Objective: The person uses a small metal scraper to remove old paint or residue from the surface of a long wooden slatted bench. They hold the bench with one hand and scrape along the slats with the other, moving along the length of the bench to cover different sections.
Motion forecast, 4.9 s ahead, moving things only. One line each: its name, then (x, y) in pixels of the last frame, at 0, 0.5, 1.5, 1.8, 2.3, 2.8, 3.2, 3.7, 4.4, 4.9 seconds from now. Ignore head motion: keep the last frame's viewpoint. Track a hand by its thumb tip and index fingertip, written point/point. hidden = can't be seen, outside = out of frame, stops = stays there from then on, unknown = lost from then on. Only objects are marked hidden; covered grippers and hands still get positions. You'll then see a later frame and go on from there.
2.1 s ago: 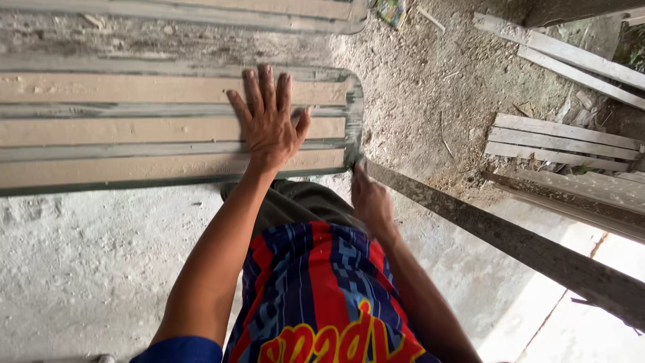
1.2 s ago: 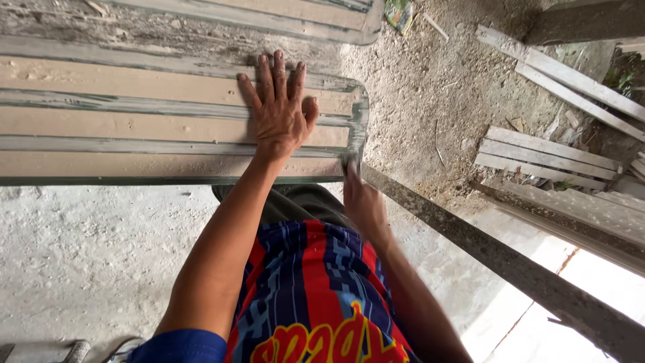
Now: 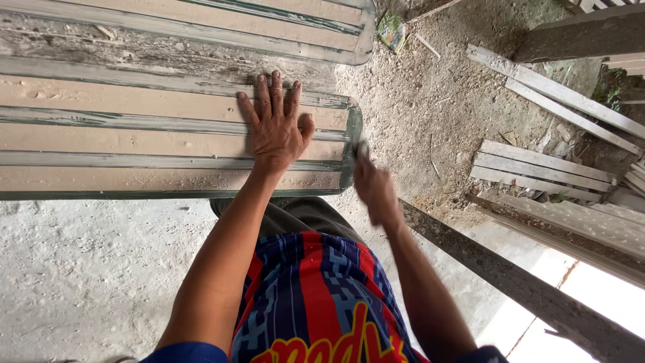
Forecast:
small metal scraper: (361, 153) (355, 157) (370, 127) (382, 130) (403, 161) (396, 166) (400, 159) (386, 80) (390, 16) outside
left hand: (309, 114)/(297, 79) (312, 122)/(301, 88) (321, 134)/(309, 102) (330, 136)/(318, 105) (342, 136)/(328, 104) (347, 114)/(332, 79) (355, 137)/(345, 103) (242, 88)/(171, 75) (276, 49)/(174, 58) (271, 28)/(165, 38)
right hand: (358, 159)/(359, 145) (354, 149)/(353, 139) (375, 145)/(365, 144) (393, 145)/(385, 140) (416, 165)/(401, 160) (405, 175)/(391, 164) (393, 169)/(400, 151) (384, 89)/(380, 75) (394, 30)/(376, 9) outside

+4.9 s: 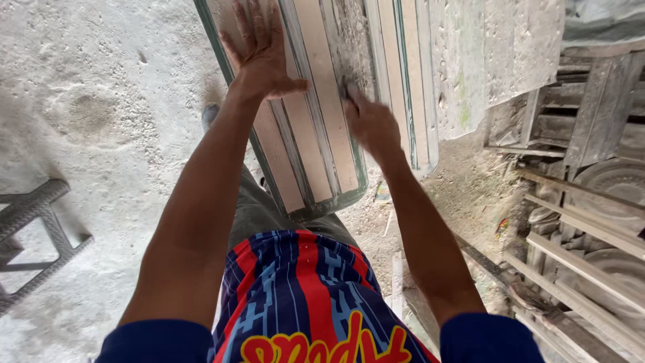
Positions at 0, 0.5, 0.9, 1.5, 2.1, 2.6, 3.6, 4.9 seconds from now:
small metal scraper: (350, 94) (351, 47) (371, 72) (376, 41) (366, 11) (360, 45) (347, 59) outside
left hand: (311, 89)/(268, 4) (325, 93)/(286, 9) (337, 97)/(299, 14) (343, 101)/(306, 16) (345, 101)/(308, 21) (343, 110)/(306, 31) (329, 97)/(290, 24) (314, 109)/(272, 39)
right hand: (352, 106)/(355, 90) (351, 57)/(359, 41) (365, 87)/(370, 68) (373, 49)/(372, 38) (366, 18)/(370, 1) (360, 56)/(364, 37) (341, 72)/(348, 53) outside

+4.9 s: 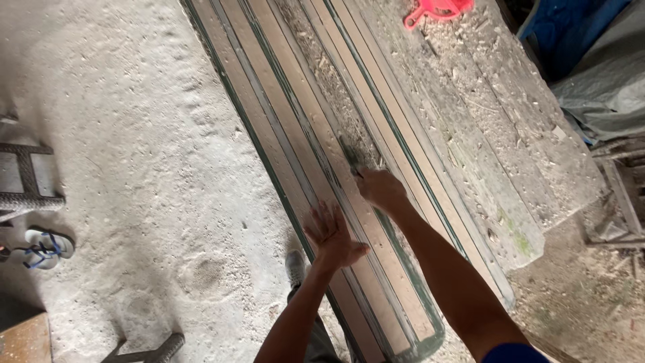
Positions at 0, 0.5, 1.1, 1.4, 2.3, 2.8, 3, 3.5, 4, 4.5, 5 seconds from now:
small metal scraper: (359, 171) (360, 169) (390, 221) (375, 203) (389, 252) (371, 256) (388, 295) (374, 261) (355, 233) (368, 246) (370, 250)
left hand: (371, 248)/(332, 205) (370, 250)/(331, 206) (368, 250)/(332, 208) (364, 245)/(329, 200) (355, 276)/(312, 240) (357, 278)/(320, 238) (358, 281)/(322, 238) (357, 278)/(321, 238) (361, 278)/(319, 238) (364, 278)/(320, 239) (366, 280)/(322, 243)
right hand: (351, 173)/(355, 168) (356, 174)/(356, 164) (388, 227)/(389, 220) (373, 205)/(377, 196) (389, 267)/(391, 253) (371, 271)/(375, 260) (383, 309)/(384, 295) (372, 278)/(380, 267) (353, 242)/(353, 226) (365, 254)/(368, 239) (366, 263)/(371, 247)

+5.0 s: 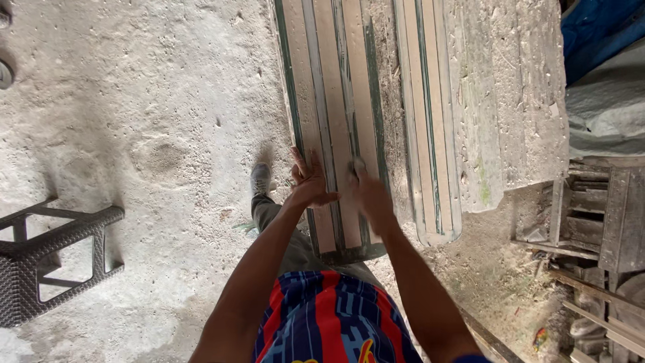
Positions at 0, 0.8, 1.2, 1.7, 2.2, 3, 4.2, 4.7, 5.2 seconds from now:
small metal scraper: (357, 168) (351, 98) (347, 93) (346, 86) hidden hidden (331, 201) (340, 201) (340, 185)
left hand: (341, 198)/(308, 152) (342, 197)/(309, 151) (341, 197)/(309, 151) (340, 189)/(308, 143) (340, 186)/(306, 139) (348, 199)/(334, 169) (319, 143)/(293, 131) (314, 140)/(292, 131) (313, 134)/(296, 128)
right hand: (350, 178)/(357, 167) (348, 103)/(350, 94) (343, 97)/(348, 84) (341, 99)/(345, 89) (345, 167)/(347, 162) (310, 186)/(316, 171) (328, 216)/(333, 200) (335, 216)/(342, 201) (333, 197)/(340, 186)

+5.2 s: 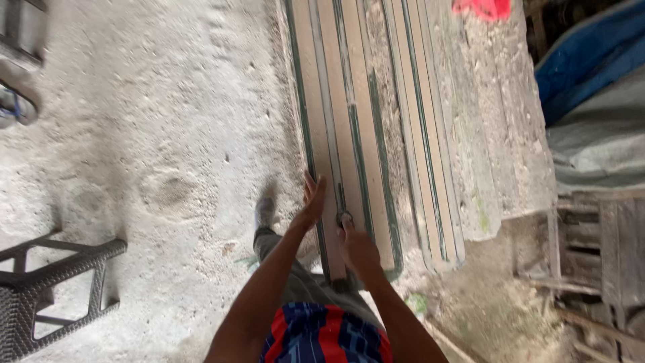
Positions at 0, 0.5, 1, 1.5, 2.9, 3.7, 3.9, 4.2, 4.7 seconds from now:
small metal scraper: (346, 222) (347, 240) (342, 200) (347, 188) (330, 111) (341, 171) (335, 119) (331, 97) (327, 71)
left hand: (323, 175)/(305, 169) (319, 170)/(304, 165) (311, 156)/(308, 155) (318, 164)/(315, 178) (315, 129)/(305, 138) (311, 108)/(303, 122) (318, 98)/(302, 112) stops
right hand: (340, 233)/(346, 223) (343, 237)/(347, 226) (339, 204)/(343, 195) (343, 199)/(350, 184) (324, 115)/(330, 110) (332, 174)/(341, 156) (328, 119)/(334, 123) (323, 98)/(330, 98) (321, 75)/(327, 66)

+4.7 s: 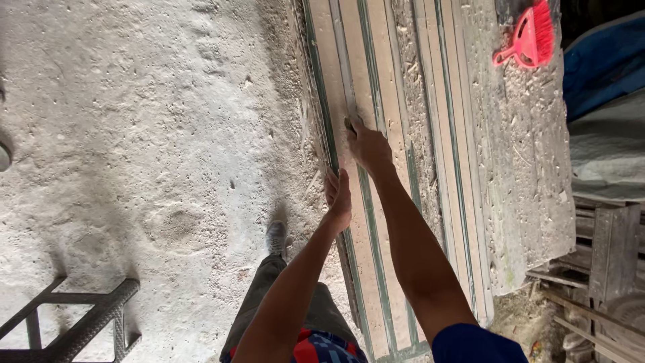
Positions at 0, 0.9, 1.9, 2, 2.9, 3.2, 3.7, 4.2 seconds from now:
small metal scraper: (353, 125) (364, 193) (357, 148) (359, 165) (339, 55) (350, 98) (348, 70) (341, 39)
left hand: (343, 165)/(326, 165) (318, 111)/(304, 114) (320, 50)/(297, 65) (322, 42)/(297, 56) (321, 45)/(301, 63) (323, 47)/(303, 63) (316, 5)/(298, 24) (314, 4)/(297, 29)
right hand: (347, 131)/(351, 117) (355, 195)/(362, 180) (349, 153)/(355, 142) (351, 167)/(359, 154) (332, 62)/(340, 58) (340, 101)/(350, 94) (337, 71)/(345, 58) (330, 37)/(338, 27)

